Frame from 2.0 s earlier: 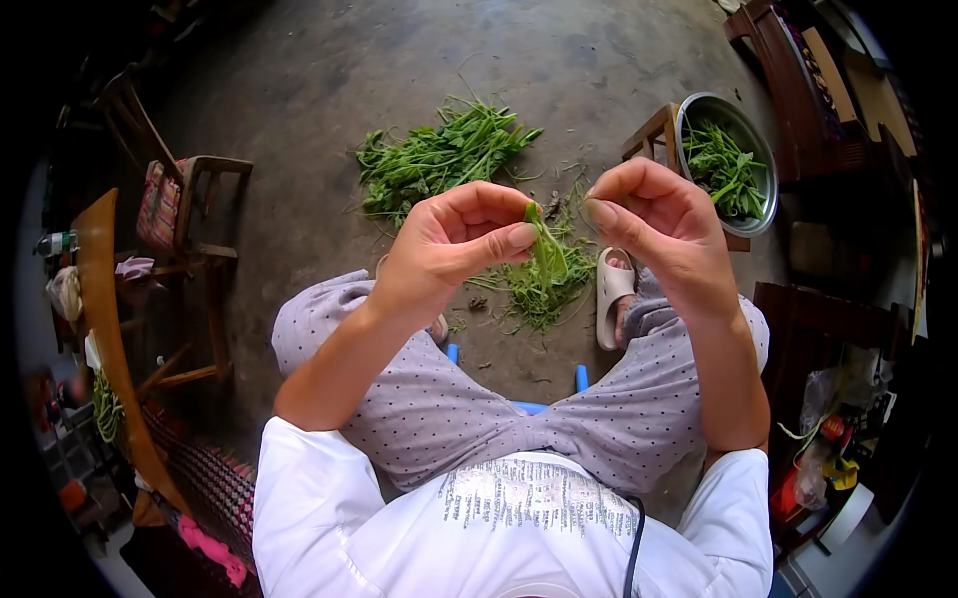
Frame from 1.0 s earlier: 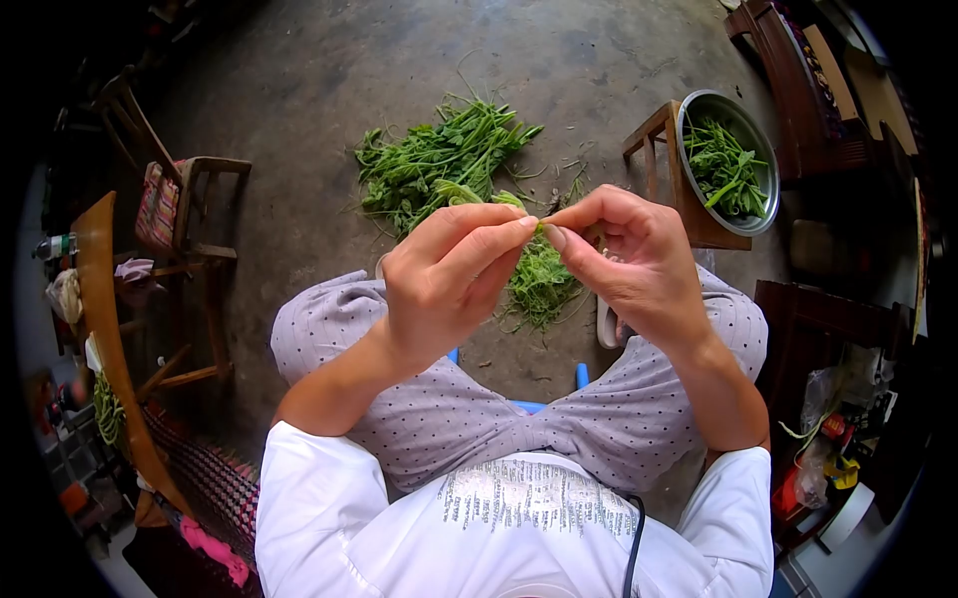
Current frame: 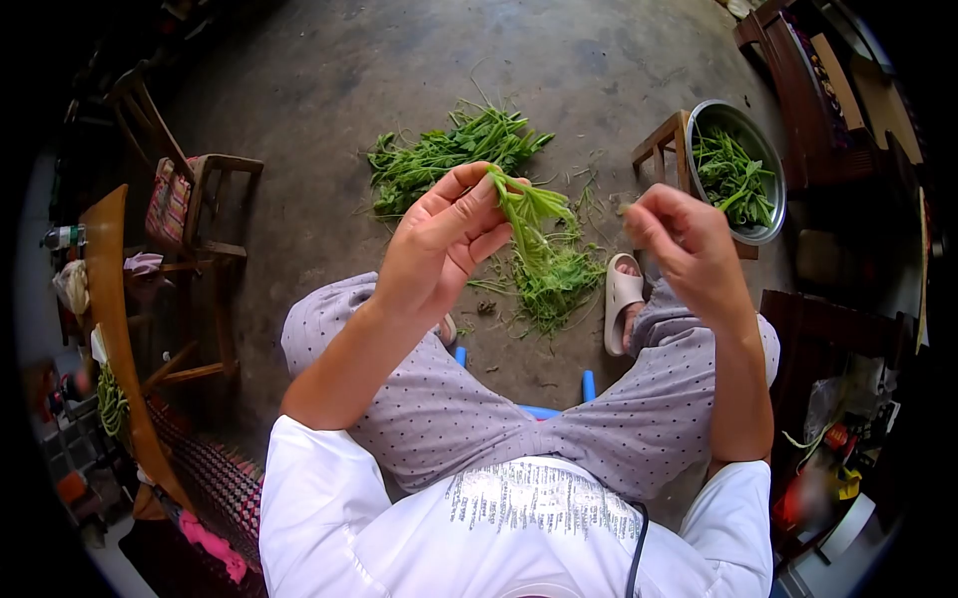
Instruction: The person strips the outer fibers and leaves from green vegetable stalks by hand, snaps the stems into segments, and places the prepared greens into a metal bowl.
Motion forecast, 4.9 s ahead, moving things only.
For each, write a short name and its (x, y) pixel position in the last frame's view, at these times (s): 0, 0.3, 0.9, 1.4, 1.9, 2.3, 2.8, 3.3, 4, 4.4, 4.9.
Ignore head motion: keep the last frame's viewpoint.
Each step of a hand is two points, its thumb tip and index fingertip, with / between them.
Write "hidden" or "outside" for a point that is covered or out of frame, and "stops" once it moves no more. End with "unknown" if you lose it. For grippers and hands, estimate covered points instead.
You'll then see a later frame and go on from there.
short leafy green shoot tip: (524, 206) (532, 195) (542, 196) (518, 182) (569, 173) (728, 203) (728, 203) (728, 203) (728, 203) (728, 203) hidden
long green stalk with leaves: hidden hidden hidden hidden hidden hidden (483, 178) (489, 166) (590, 120) (622, 144) (537, 164)
left hand: (475, 183)/(491, 164) (479, 182)/(486, 171) (500, 186)/(495, 177) (462, 168)/(460, 165) (561, 148)/(560, 148) (700, 143)/(693, 145) (487, 234)/(486, 215) (459, 192)/(454, 184) (497, 176)/(493, 149) (578, 163)/(588, 131) (537, 167)/(543, 156)
right hand: (626, 218)/(635, 222) (611, 271)/(605, 242) (563, 237)/(556, 216) (602, 220)/(600, 214) (604, 295)/(595, 287) (589, 303)/(582, 294) (584, 273)/(570, 265) (582, 256)/(573, 230) (675, 115)/(665, 104) (674, 151)/(650, 129) (637, 225)/(645, 199)

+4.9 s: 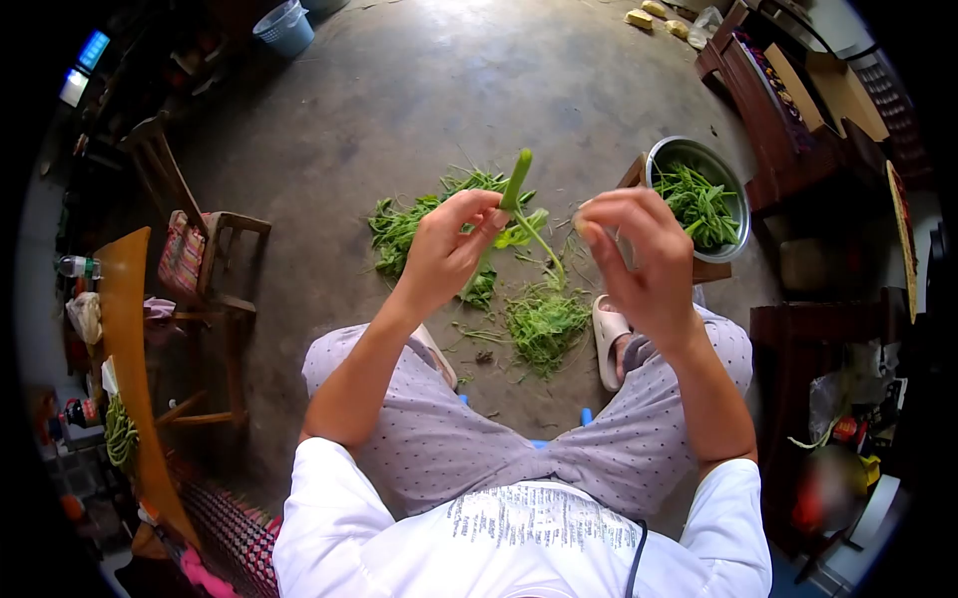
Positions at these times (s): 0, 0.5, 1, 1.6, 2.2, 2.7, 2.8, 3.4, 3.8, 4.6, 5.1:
long green stalk with leaves: (503, 212) (531, 254) (530, 243) (537, 263) (519, 244) (517, 259) (496, 250) (395, 217) (366, 220) (449, 256) (519, 281)
left hand: (504, 215)/(509, 207) (532, 257)/(532, 234) (526, 247)/(522, 230) (530, 253)/(527, 238) (481, 212)/(485, 198) (482, 219)/(493, 210) (453, 205)/(464, 195) (312, 177)/(320, 169) (270, 186)/(277, 177) (427, 218)/(440, 209) (519, 269)/(519, 258)
right hand: (575, 245)/(577, 224) (546, 243)/(545, 221) (553, 229)/(562, 253) (536, 221)/(546, 252) (557, 225)/(567, 238) (546, 212)/(543, 245) (544, 213)/(546, 248) (591, 293)/(606, 292) (625, 288)/(632, 286) (548, 254)/(555, 251) (530, 242)/(547, 257)

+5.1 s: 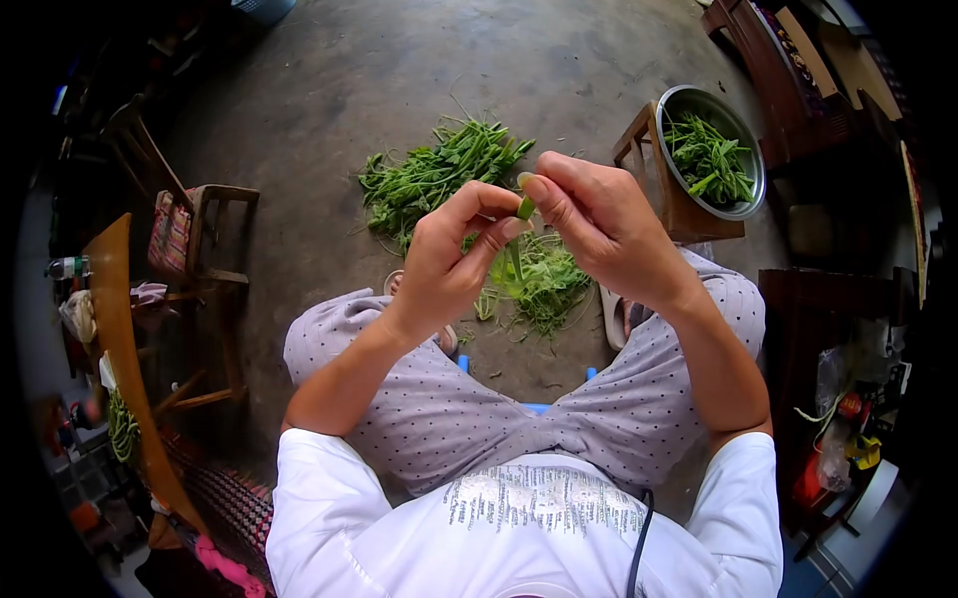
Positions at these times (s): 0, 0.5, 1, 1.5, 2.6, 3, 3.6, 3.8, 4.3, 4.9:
long green stalk with leaves: (516, 235) (508, 223) (503, 217) (497, 220) (490, 191) (501, 191) (502, 162) (504, 153) (519, 165) (503, 205)
left hand: (516, 220)/(516, 207) (497, 207)/(501, 189) (486, 190)/(496, 165) (482, 193)/(494, 170) (426, 160)/(387, 113) (464, 186)/(475, 161) (478, 175)/(477, 157) (480, 162)/(476, 147) (474, 158)/(486, 144) (482, 205)/(482, 185)
right hand: (529, 187)/(550, 205) (522, 170)/(540, 215) (518, 173)/(529, 214) (507, 180)/(521, 220) (508, 211)/(501, 195) (521, 201)/(517, 183) (520, 181)/(530, 173) (513, 169)/(521, 160) (550, 157)/(543, 143) (520, 210)/(522, 193)

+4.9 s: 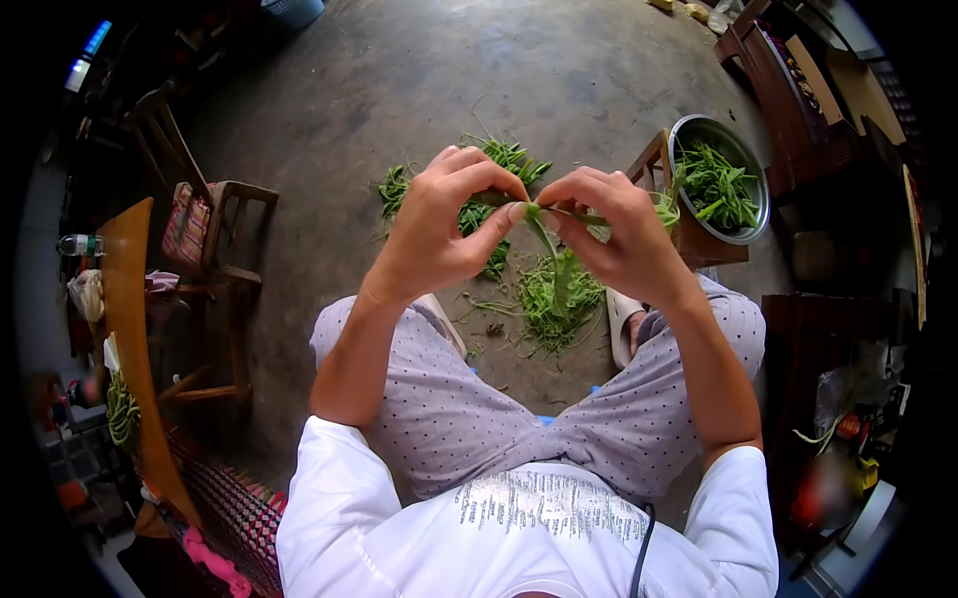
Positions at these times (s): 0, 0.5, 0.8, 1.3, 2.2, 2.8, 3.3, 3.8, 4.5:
long green stalk with leaves: (539, 217) (534, 216) (540, 230) (534, 246) (530, 237) (527, 241) (527, 237) (526, 247) (542, 231)
left hand: (520, 216)/(521, 198) (520, 215)/(515, 202) (516, 210)/(513, 197) (509, 222)/(516, 220) (514, 213)/(518, 213) (510, 209)/(523, 206) (504, 212)/(519, 207) (515, 223)/(525, 222) (534, 232)/(530, 239)
right hand: (553, 223)/(555, 207) (538, 227)/(542, 210) (543, 212)/(543, 211) (547, 233)/(546, 216) (523, 214)/(509, 198) (556, 203)/(522, 181) (539, 208)/(533, 191) (524, 212)/(520, 200) (570, 169)/(542, 158)

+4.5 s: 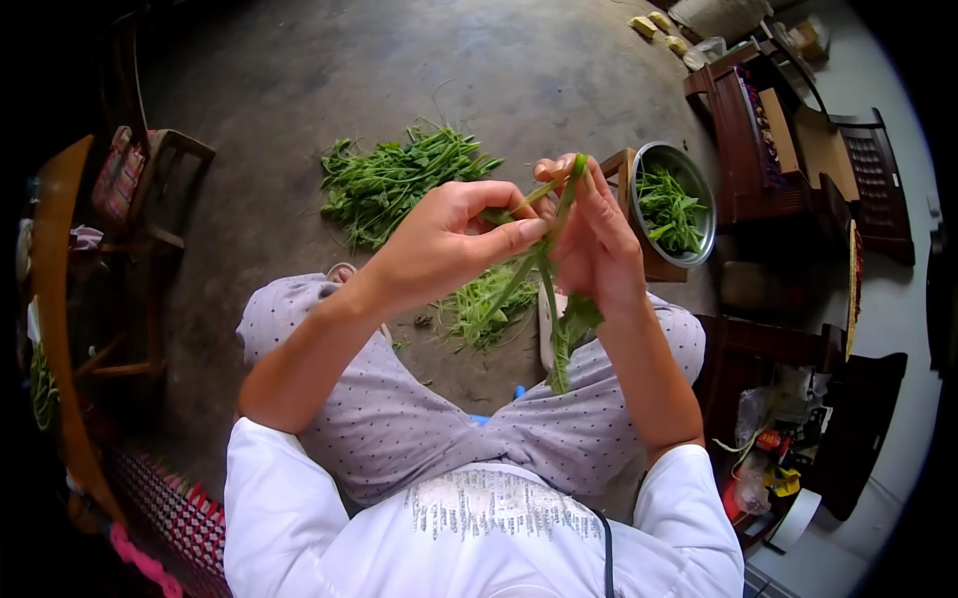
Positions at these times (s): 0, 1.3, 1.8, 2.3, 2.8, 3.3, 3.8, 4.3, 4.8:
long green stalk with leaves: (548, 236) (545, 220) (552, 218) (539, 217) (531, 231) (557, 224) (567, 215) (570, 211) (594, 213)
left hand: (543, 236)/(530, 242) (517, 221)/(524, 199) (521, 212)/(530, 184) (521, 197)/(517, 180) (511, 181)/(519, 175) (527, 182)/(535, 188) (543, 199)/(545, 207) (564, 238)/(548, 258) (569, 277)/(553, 279)
right hand: (589, 180)/(562, 162) (570, 218)/(576, 179) (582, 214)/(594, 186) (586, 189)/(575, 179) (567, 225)/(576, 202) (598, 189)/(568, 172) (622, 175)/(598, 157) (621, 168)/(606, 153) (653, 158)/(643, 144)

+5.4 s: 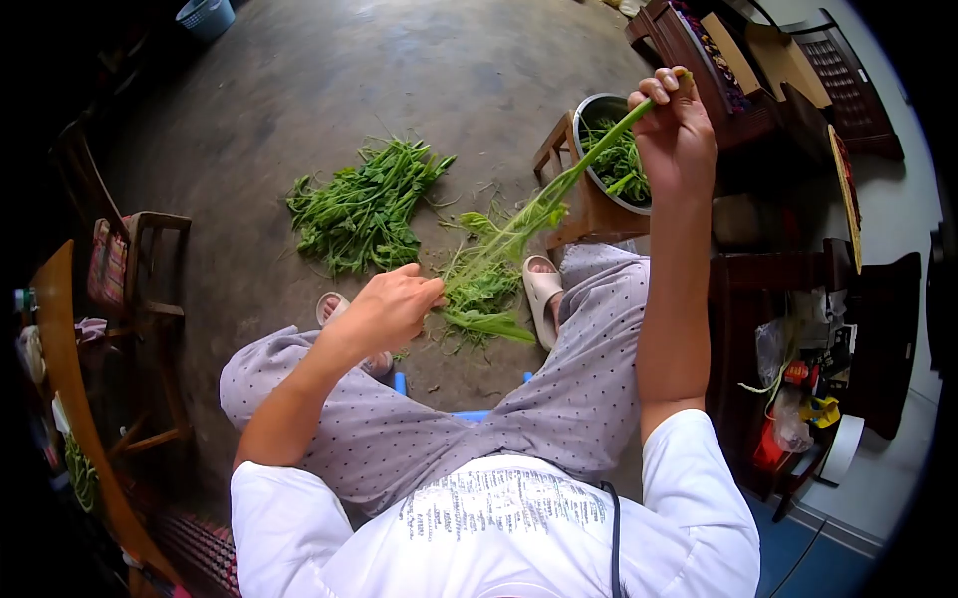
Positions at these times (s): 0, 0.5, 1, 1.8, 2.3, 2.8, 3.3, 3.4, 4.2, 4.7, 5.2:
long green stalk with leaves: (579, 167) (653, 161) (602, 175) (454, 238) (446, 265) (449, 251) (445, 248) (447, 246) (403, 203) (419, 235) (439, 230)
left hand: (431, 308)/(425, 304) (400, 325)/(396, 323) (411, 252)/(417, 248) (456, 244)/(460, 235) (445, 220)/(460, 225) (453, 228)/(453, 222) (454, 231)/(449, 223) (455, 225)/(448, 220) (356, 163)/(372, 157) (397, 198)/(419, 186) (430, 217)/(454, 202)
right hand: (682, 80)/(680, 74) (764, 109)/(762, 103) (705, 99)/(688, 85) (479, 164)/(466, 167) (478, 180)/(468, 184) (467, 197)/(460, 198) (456, 206)/(460, 208) (458, 204)/(460, 207) (505, 207)/(504, 205) (484, 190)/(479, 172) (452, 196)/(446, 184)

